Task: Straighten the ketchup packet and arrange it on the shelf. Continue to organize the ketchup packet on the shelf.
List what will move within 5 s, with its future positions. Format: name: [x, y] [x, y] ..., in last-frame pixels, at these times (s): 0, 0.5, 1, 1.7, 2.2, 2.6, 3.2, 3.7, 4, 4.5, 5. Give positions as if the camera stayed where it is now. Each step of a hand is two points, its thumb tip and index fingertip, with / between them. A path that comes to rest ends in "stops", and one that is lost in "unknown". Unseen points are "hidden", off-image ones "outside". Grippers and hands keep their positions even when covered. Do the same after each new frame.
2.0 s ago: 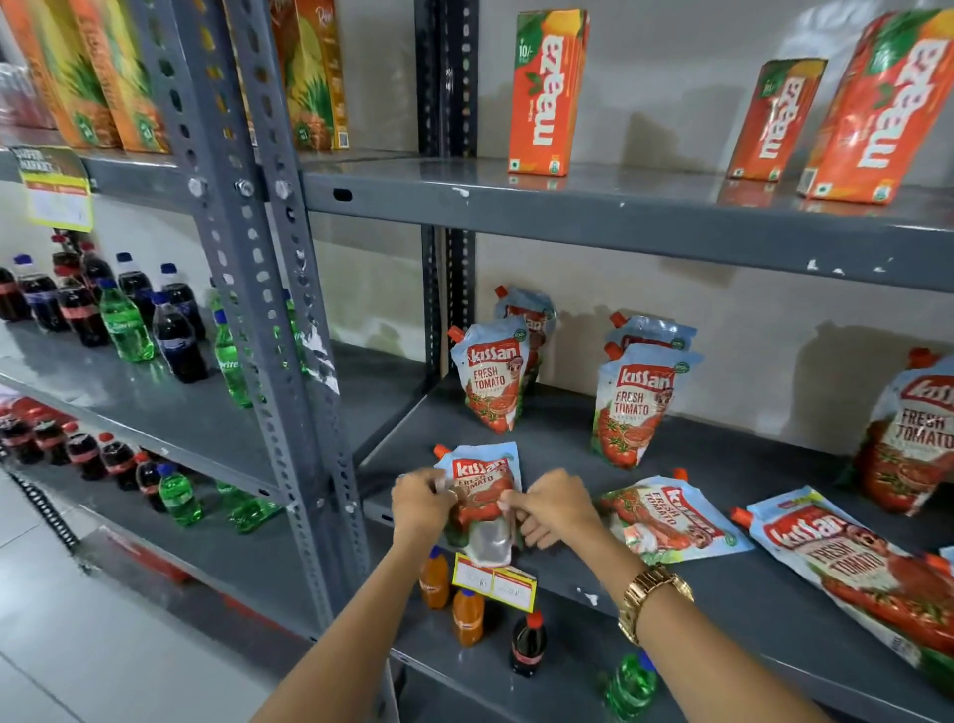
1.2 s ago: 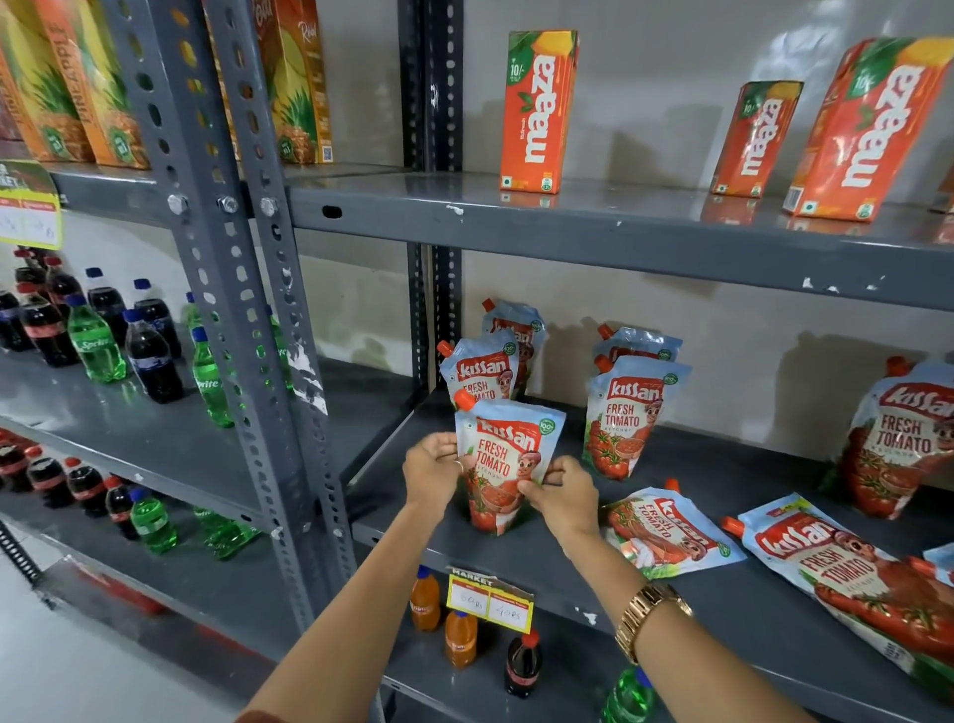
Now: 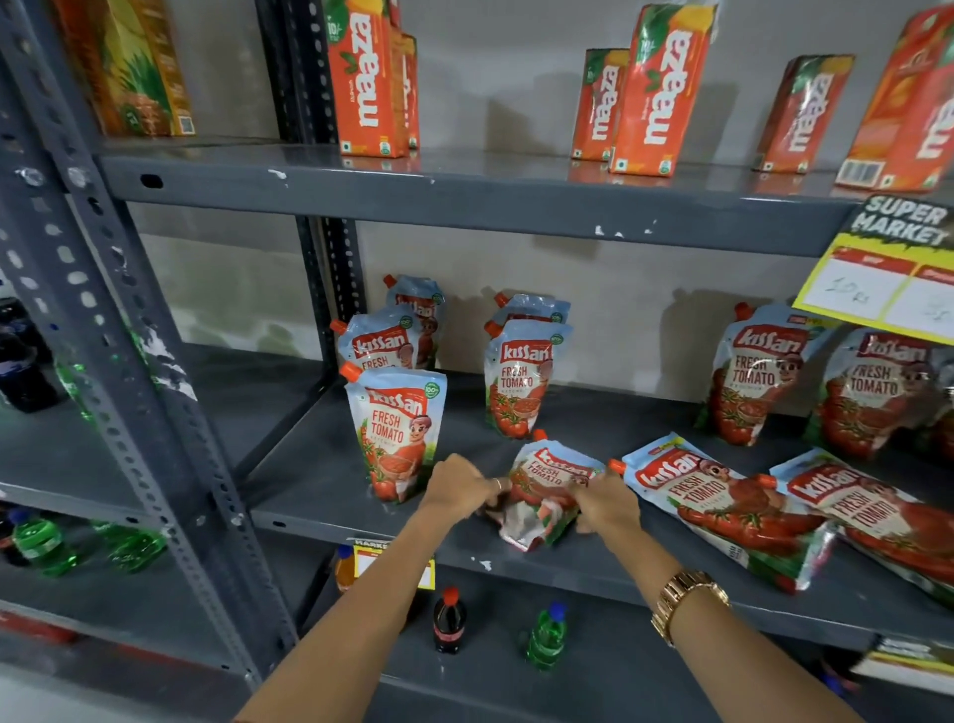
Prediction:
small Kissan ketchup pouch: [544, 490] [554, 479] [554, 460] stops
large Kissan ketchup pouch: [724, 508] [724, 508] [724, 508] [724, 508] [720, 531] [727, 534] [741, 472] [766, 479] stops
large Kissan ketchup pouch: [876, 517] [876, 517] [876, 517] [876, 517] [876, 517] [876, 517] [876, 517] [876, 517] [877, 523] [864, 533] [871, 548]
left hand: [507, 479]/[490, 505] [526, 490]/[519, 486] [508, 494]/[502, 473] [632, 490]/[634, 530] [708, 516]/[694, 528] [705, 538]/[701, 540] [695, 487]/[680, 464] [768, 507]/[753, 501] [847, 540]/[815, 528] [887, 540]/[859, 543] [878, 550]/[850, 541]
right hand: [565, 483]/[588, 481] [573, 479]/[583, 477] [582, 474]/[589, 457] [778, 487]/[764, 479] [767, 517]/[780, 529] [768, 538]/[755, 533] [782, 498]/[783, 473] [898, 528]/[888, 513] outside outside [953, 558]/[953, 564]

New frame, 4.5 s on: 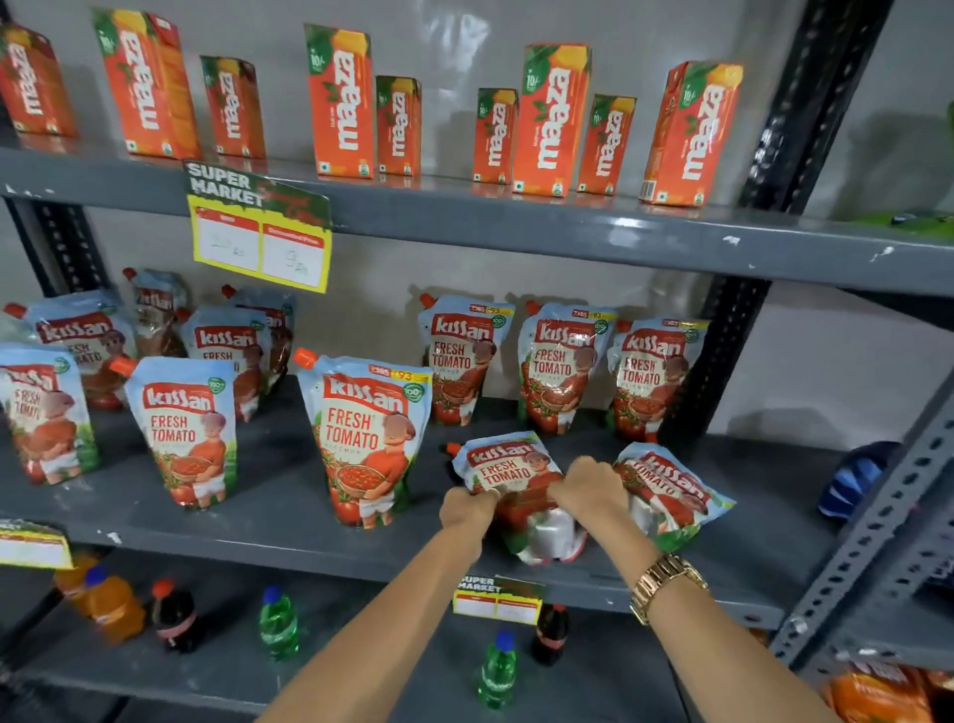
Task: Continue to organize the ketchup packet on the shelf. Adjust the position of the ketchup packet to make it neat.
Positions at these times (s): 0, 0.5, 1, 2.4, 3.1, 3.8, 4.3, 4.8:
large Kissan ketchup pouch: [520, 493] [516, 505] [525, 441] [534, 447] stops
large Kissan ketchup pouch: [669, 493] [669, 493] [669, 493] [659, 515] [699, 469] [695, 466] [685, 469] [697, 472]
left hand: [498, 492]/[489, 498] [494, 502]/[483, 497] [482, 456]/[481, 434] [638, 491]/[639, 507] [666, 499]/[678, 473] [679, 507]/[663, 477] [642, 499]/[624, 468] [511, 455]/[497, 445]
right hand: [555, 488]/[570, 484] [542, 502]/[544, 509] [551, 459]/[567, 443] [699, 503]/[693, 515] [743, 458]/[760, 450] [738, 494]/[714, 496] [724, 511]/[731, 504] [618, 479]/[618, 465]

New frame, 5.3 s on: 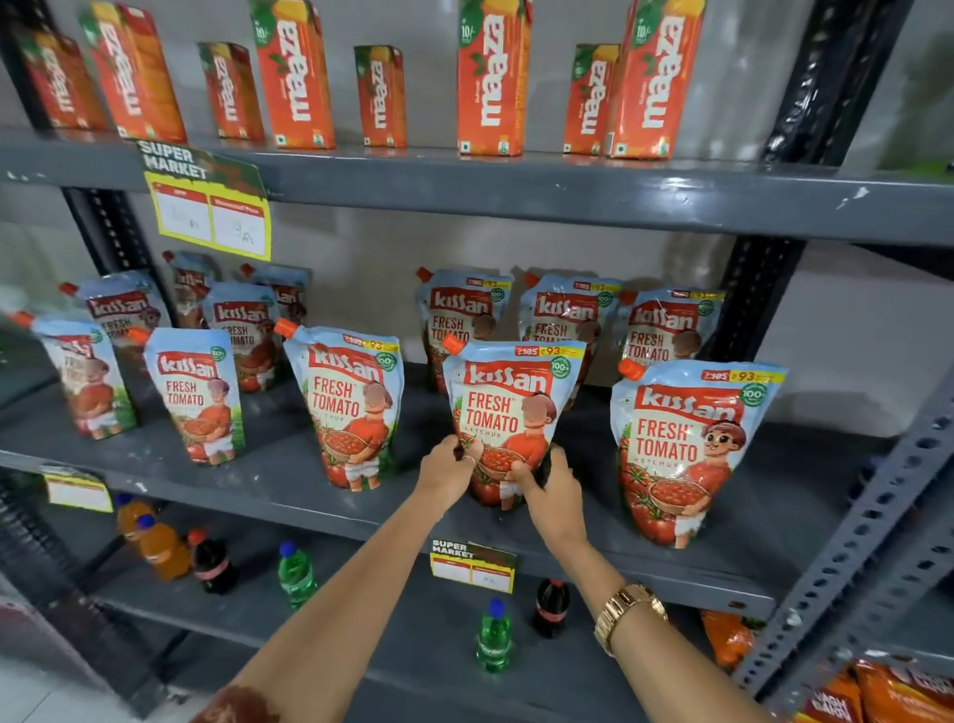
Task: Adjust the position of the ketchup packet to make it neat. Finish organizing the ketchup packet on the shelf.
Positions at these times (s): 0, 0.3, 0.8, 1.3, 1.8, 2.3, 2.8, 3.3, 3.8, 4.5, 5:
small Kissan ketchup pouch: [197, 395] [197, 395] [197, 395] [197, 395] [197, 395] [197, 395] [197, 395] [202, 394] [170, 387] [148, 378] [148, 378]
large Kissan ketchup pouch: [347, 405] [347, 405] [347, 405] [347, 405] [374, 407] [401, 413] [411, 415] stops
large Kissan ketchup pouch: [508, 419] [533, 426] [549, 435] [549, 435] [549, 435] [549, 435] [549, 435] [549, 435] [549, 435] [549, 435] hidden
left hand: [478, 442]/[468, 442] [502, 448]/[495, 452] [427, 424]/[429, 413] [329, 417]/[315, 408] [358, 413]/[355, 406] [377, 425]/[371, 418] [227, 393]/[224, 393] [205, 411]/[191, 397] [174, 404]/[167, 395] [94, 389]/[80, 383] [91, 391]/[74, 370]
right hand: [514, 463]/[531, 456] [541, 469]/[555, 461] [521, 458]/[534, 445] [390, 446]/[419, 422] [376, 441]/[397, 432] [410, 452]/[462, 433] [325, 447]/[332, 427] [210, 435]/[246, 428] [176, 427]/[210, 430] [109, 407]/[130, 393] [104, 423]/[136, 391]

